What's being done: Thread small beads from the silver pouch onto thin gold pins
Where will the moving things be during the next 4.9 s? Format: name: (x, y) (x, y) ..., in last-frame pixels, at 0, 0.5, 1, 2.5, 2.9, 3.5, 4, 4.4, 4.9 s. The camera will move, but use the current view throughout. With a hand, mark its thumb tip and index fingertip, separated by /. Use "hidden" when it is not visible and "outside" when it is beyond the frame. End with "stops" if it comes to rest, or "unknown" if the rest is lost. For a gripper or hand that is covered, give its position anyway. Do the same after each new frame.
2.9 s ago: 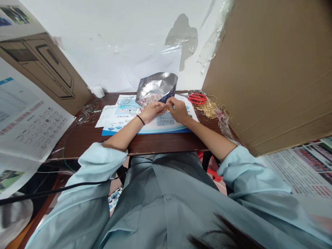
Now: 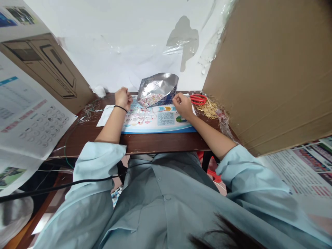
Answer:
thin gold pin: (174, 99) (178, 94) (180, 97) (168, 103) (167, 104) (165, 106) stops
left hand: (127, 88)/(125, 90) (119, 93)/(122, 95) (125, 94)/(127, 97) (155, 104)/(153, 109) (155, 104)/(155, 108) (156, 105)/(156, 106) (153, 104)/(152, 108) (149, 107)/(150, 109) (150, 99)/(150, 99)
right hand: (174, 100)/(175, 102) (178, 93)/(178, 97) (182, 97)/(179, 98) (170, 104)/(167, 108) (169, 105)/(166, 109) (167, 107)/(165, 111) stops

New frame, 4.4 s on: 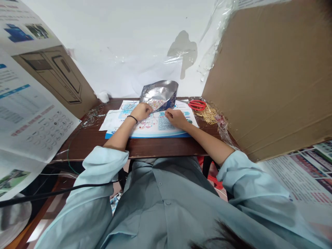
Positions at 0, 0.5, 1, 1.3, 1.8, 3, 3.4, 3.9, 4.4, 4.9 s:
left hand: (150, 112)/(151, 114) (152, 104)/(151, 105) (165, 111)/(161, 111) (166, 111)/(162, 111) stops

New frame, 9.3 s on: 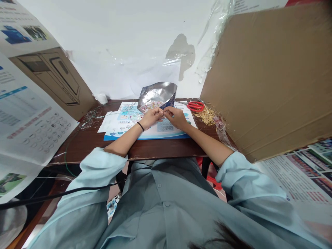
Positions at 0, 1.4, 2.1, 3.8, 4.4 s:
thin gold pin: (163, 111) (169, 109) (169, 109) stops
left hand: (168, 112)/(161, 115) (161, 111)/(154, 112) (153, 100)/(156, 101) (150, 97)/(144, 106) (169, 115)/(160, 118)
right hand: (164, 113)/(163, 114) (170, 109)/(171, 111) (171, 110)/(171, 111) (172, 112)/(171, 114) (174, 112)/(171, 111)

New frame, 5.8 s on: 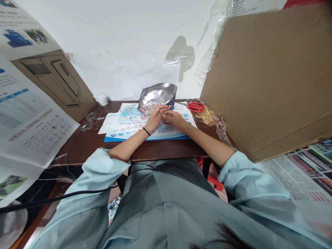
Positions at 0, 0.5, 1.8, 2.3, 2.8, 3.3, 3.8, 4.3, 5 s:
thin gold pin: (163, 113) (164, 114) (164, 115) (164, 115) (165, 113) (171, 111) stops
left hand: (165, 109)/(168, 109) (167, 109)/(164, 111) (164, 111)/(167, 111) (164, 112)/(169, 111) (163, 113)/(165, 113) (168, 125)/(170, 126) (163, 121)/(166, 119) (151, 110)/(153, 111) (141, 100)/(142, 99)
right hand: (160, 116)/(163, 117) (159, 118)/(164, 118) (159, 116)/(164, 120) (159, 117)/(165, 119) (166, 112)/(169, 114) (171, 111)/(173, 113) (171, 111)/(172, 112) stops

